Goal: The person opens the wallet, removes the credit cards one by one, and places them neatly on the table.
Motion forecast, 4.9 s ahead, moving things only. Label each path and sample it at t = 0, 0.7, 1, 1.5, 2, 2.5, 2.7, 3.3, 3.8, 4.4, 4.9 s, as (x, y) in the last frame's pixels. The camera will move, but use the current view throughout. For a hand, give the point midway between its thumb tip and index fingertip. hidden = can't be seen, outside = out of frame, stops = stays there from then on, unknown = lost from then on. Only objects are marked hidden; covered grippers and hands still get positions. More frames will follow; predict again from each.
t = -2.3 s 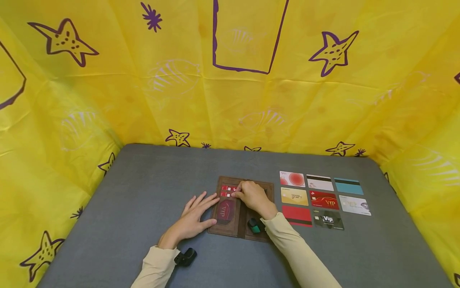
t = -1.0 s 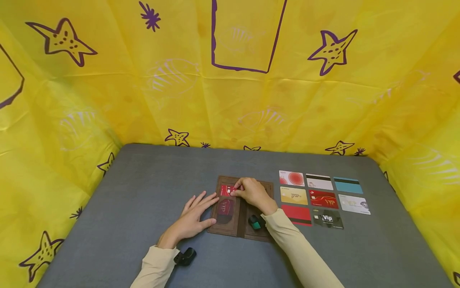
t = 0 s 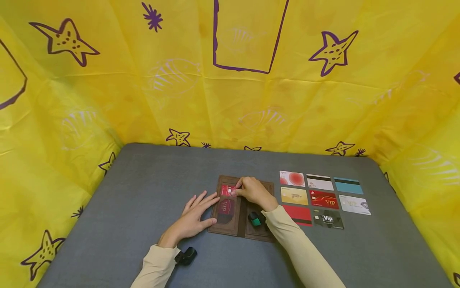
red VIP card: (227, 202) (227, 201) (227, 201) (228, 200) (228, 199) (230, 189) (231, 185) (241, 183) (242, 190) (246, 196) (252, 198)
right hand: (231, 193) (229, 194) (230, 194) (230, 193) (228, 191) (229, 181) (231, 176) (242, 176) (247, 184) (251, 192) (258, 194)

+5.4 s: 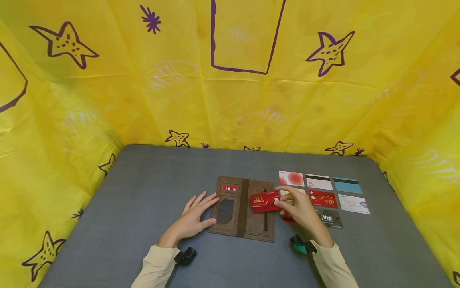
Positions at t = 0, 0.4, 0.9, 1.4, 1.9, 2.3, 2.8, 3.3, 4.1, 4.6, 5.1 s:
red VIP card: (265, 202) (283, 204) (307, 205) (335, 208) (356, 215) (363, 220) (363, 225) stops
right hand: (272, 198) (291, 200) (317, 199) (345, 200) (370, 207) (378, 214) (374, 221) (368, 222) (370, 224) (372, 222) (348, 205)

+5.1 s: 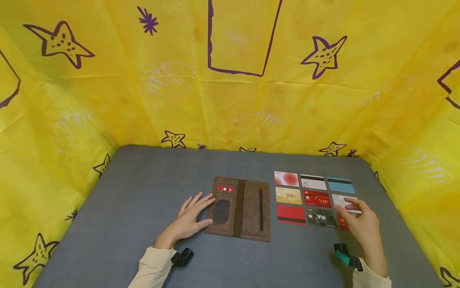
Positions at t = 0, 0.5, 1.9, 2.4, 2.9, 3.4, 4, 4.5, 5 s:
right hand: (341, 204) (320, 201) (248, 197) (233, 194) (230, 191) stops

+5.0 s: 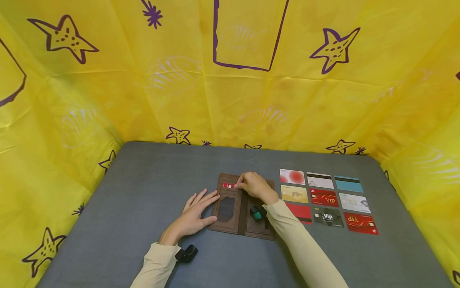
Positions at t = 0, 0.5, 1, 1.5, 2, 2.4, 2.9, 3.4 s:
right hand: (234, 188) (234, 184) (233, 185) (230, 185) (231, 180) (231, 181) (231, 179) (232, 174)

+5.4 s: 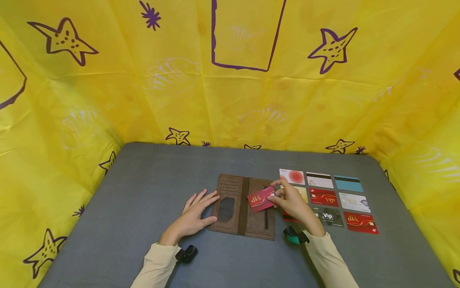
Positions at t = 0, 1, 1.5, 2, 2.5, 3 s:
red VIP card: (262, 199) (286, 221) (295, 230) (298, 231) (300, 232) (301, 236)
right hand: (268, 193) (294, 219) (304, 228) (305, 229) (308, 232) (309, 235)

